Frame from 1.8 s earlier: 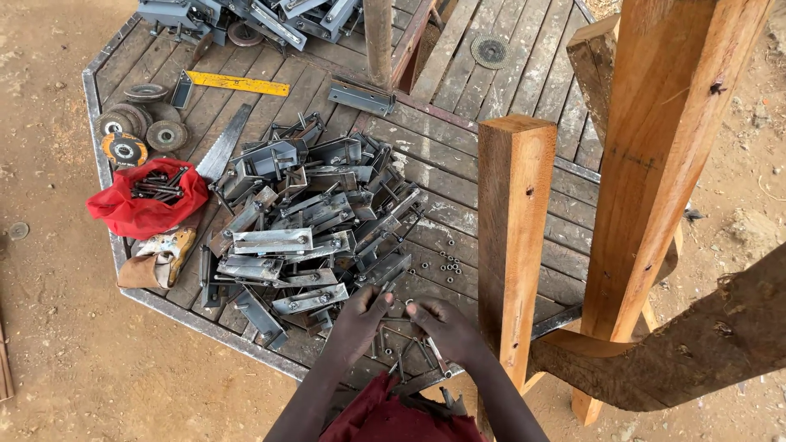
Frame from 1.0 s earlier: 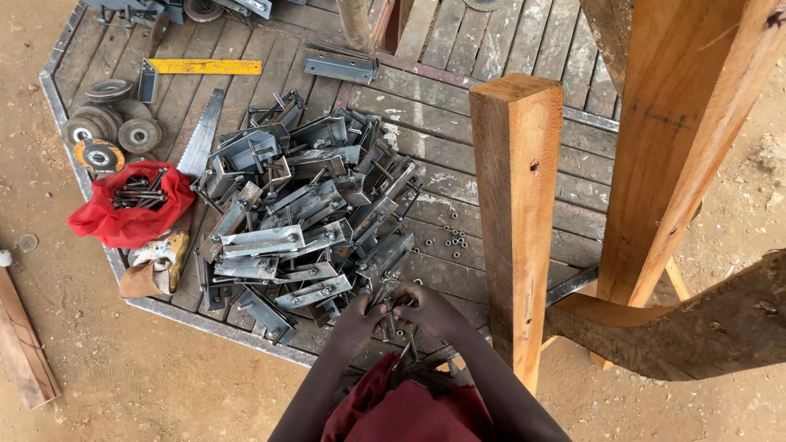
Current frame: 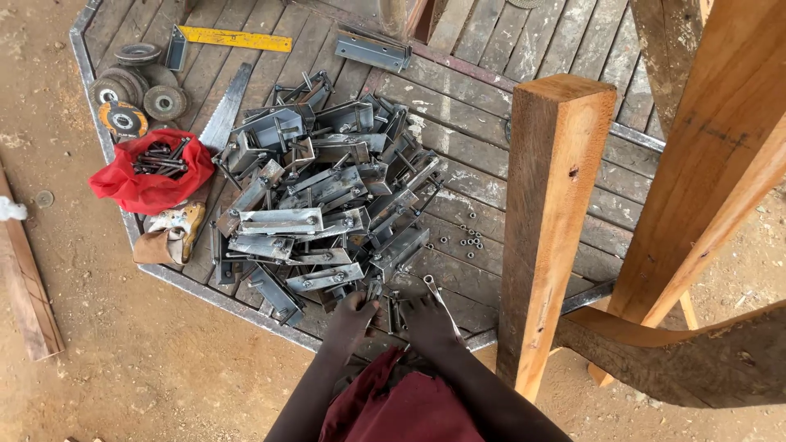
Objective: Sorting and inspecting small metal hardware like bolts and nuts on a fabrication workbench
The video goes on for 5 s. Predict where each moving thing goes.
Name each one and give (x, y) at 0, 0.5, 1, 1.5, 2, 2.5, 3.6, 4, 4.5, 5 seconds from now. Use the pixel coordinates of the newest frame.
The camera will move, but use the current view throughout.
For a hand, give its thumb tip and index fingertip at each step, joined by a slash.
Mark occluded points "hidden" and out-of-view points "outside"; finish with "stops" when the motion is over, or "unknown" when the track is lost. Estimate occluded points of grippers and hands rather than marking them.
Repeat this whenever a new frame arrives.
bunch of steel bolts: (372, 292) (392, 284) (408, 281) (409, 291) (407, 290) (400, 292) (379, 279) (387, 277) (400, 283) (404, 294)
left hand: (376, 301)/(374, 298) (388, 293)/(390, 296) (408, 285)/(406, 285) (411, 294)/(411, 295) (411, 299)/(411, 298) (406, 295)/(404, 294) (383, 286)/(386, 290) (391, 281)/(392, 284) (390, 275)/(386, 282) (399, 284)/(396, 288)
right hand: (396, 332)/(404, 312) (407, 296)/(406, 283) (422, 291)/(424, 276) (424, 299)/(425, 287) (437, 276)/(425, 290) (412, 300)/(413, 279) (473, 253)/(484, 253) (472, 254)/(477, 247) (416, 269)/(418, 267) (423, 280)/(427, 282)

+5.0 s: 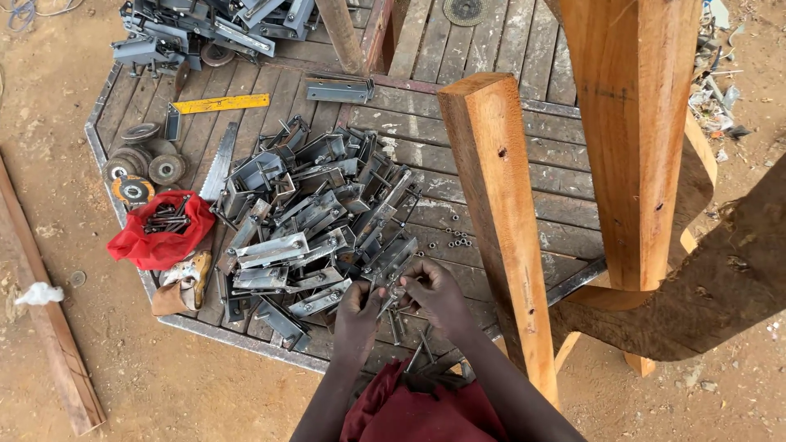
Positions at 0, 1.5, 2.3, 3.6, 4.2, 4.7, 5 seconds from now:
left hand: (382, 289)/(381, 294) (382, 288)/(380, 290) (384, 287)/(382, 289) (384, 299)/(379, 302) (382, 302)/(378, 307) (399, 312)/(388, 322) (387, 302)/(388, 315)
right hand: (401, 281)/(406, 282) (437, 257)/(437, 240) (400, 280)/(403, 274) (400, 292)/(397, 274) (401, 291)/(399, 306) (403, 277)/(408, 300) (435, 267)/(427, 243)

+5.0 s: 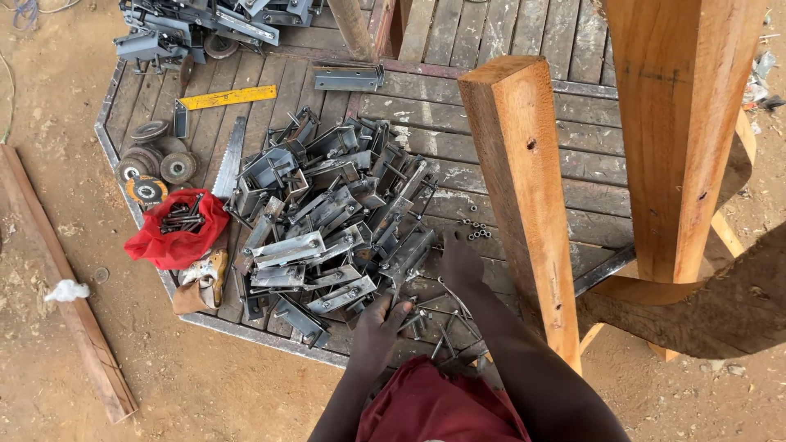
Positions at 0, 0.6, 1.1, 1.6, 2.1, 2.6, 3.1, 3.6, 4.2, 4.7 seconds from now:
bunch of steel bolts: (395, 297) (392, 288) (408, 301) (410, 307) (413, 307) (411, 298) (412, 300) (416, 308) (426, 333) (433, 350)
left hand: (408, 302)/(409, 314) (400, 290)/(404, 311) (414, 302)/(417, 325) (416, 306)/(401, 331) (423, 315)/(412, 334) (417, 306)/(414, 317) (420, 306)/(411, 324) (424, 309)/(422, 306) (424, 352)/(423, 353) (404, 342)/(402, 345)
right hand: (454, 260)/(445, 235) (428, 257)/(436, 259) (412, 293)/(421, 290) (415, 297)/(421, 293) (418, 299)/(428, 306) (423, 292)/(414, 280) (413, 290)/(409, 283) (413, 294)/(417, 300) (428, 377)/(427, 348) (446, 355)/(441, 344)

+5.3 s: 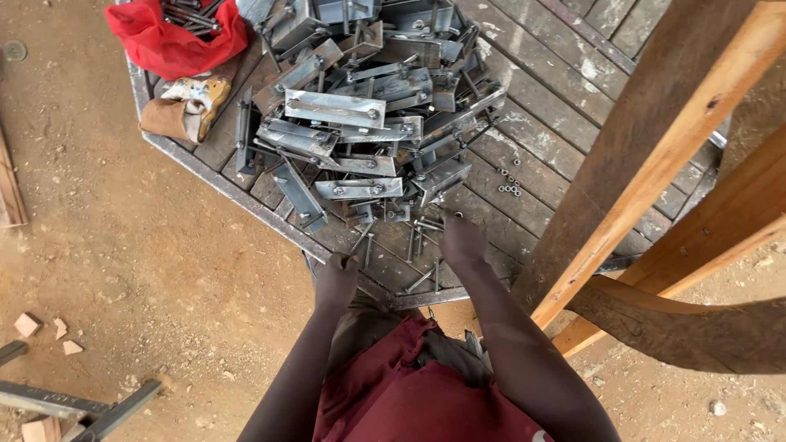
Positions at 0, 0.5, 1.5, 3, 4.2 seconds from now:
bunch of steel bolts: (419, 257) (409, 238) (196, 19) hidden hidden
left hand: (353, 256)/(352, 261) (405, 243)/(400, 245) (156, 29)/(115, 10) (374, 257)/(347, 241) (410, 250)/(401, 246)
right hand: (438, 234)/(441, 221) (403, 252)/(402, 253) (194, 35)/(201, 45) (447, 272)/(443, 272) (435, 265)/(439, 279)

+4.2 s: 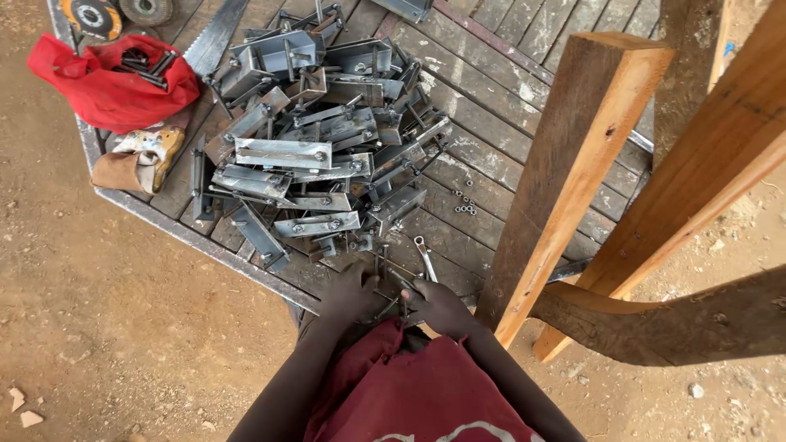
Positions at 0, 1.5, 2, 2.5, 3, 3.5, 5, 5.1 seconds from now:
handful of long steel bolts: (407, 286) (435, 262) (457, 276) (473, 292) (485, 256) (451, 257) (459, 275) (461, 276)
small steel nuts: hidden hidden hidden hidden (443, 234) (431, 241) (435, 270) (438, 273)
left hand: (378, 275)/(370, 270) (406, 279)/(411, 275) (449, 236)/(439, 235) (450, 195)/(466, 183) (453, 222)/(451, 221) (432, 240)/(431, 231) (435, 274)/(441, 263) (439, 278)/(444, 265)
right hand: (401, 288)/(408, 300) (422, 263)/(427, 274) (450, 266)/(449, 289) (465, 283)/(466, 300) (466, 249)/(467, 260) (452, 249)/(456, 262) (440, 278)/(441, 282) (445, 275)/(444, 285)

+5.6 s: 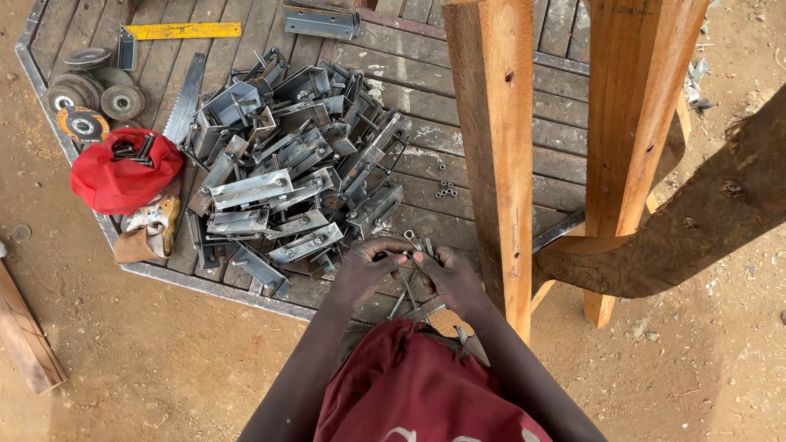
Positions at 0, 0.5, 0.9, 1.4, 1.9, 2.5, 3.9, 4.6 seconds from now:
small steel nuts: (407, 253) (405, 236) hidden hidden hidden hidden (378, 256) (395, 247)
left hand: (406, 260)/(410, 246) (395, 247)/(405, 231) (400, 243)/(401, 259) (410, 244)/(420, 242) (402, 240)/(399, 267) (406, 252)/(414, 253) (381, 258)/(385, 240) (390, 244)/(397, 238)
right hand: (415, 253)/(417, 266) (416, 255)/(419, 256) (408, 257)/(418, 256) (423, 244)/(418, 264) (413, 248)/(419, 256) (416, 249)/(408, 272) (411, 252)/(415, 255) (404, 252)/(413, 250)

